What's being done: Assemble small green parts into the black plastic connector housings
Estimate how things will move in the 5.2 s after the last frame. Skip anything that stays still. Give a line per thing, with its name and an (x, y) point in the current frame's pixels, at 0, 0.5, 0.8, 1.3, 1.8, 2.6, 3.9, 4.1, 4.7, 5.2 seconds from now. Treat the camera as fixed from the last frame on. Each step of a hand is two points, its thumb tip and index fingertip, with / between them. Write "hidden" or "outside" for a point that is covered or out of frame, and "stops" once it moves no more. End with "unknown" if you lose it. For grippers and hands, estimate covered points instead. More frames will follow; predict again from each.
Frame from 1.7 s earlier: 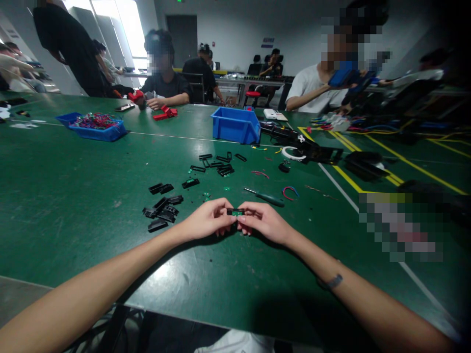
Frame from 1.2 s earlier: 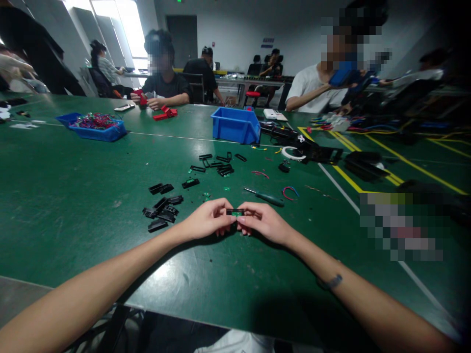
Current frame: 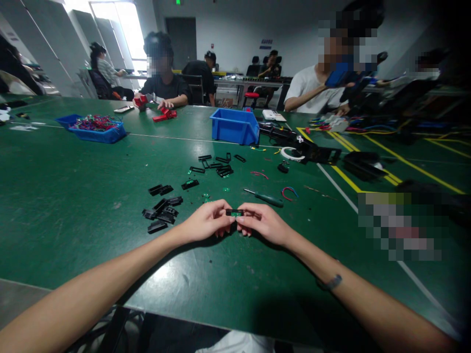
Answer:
right hand: (237, 219)/(237, 223) (237, 219)/(238, 223) (237, 217)/(237, 221) (237, 216)/(238, 222) (239, 211)/(234, 213) (237, 214)/(229, 209) stops

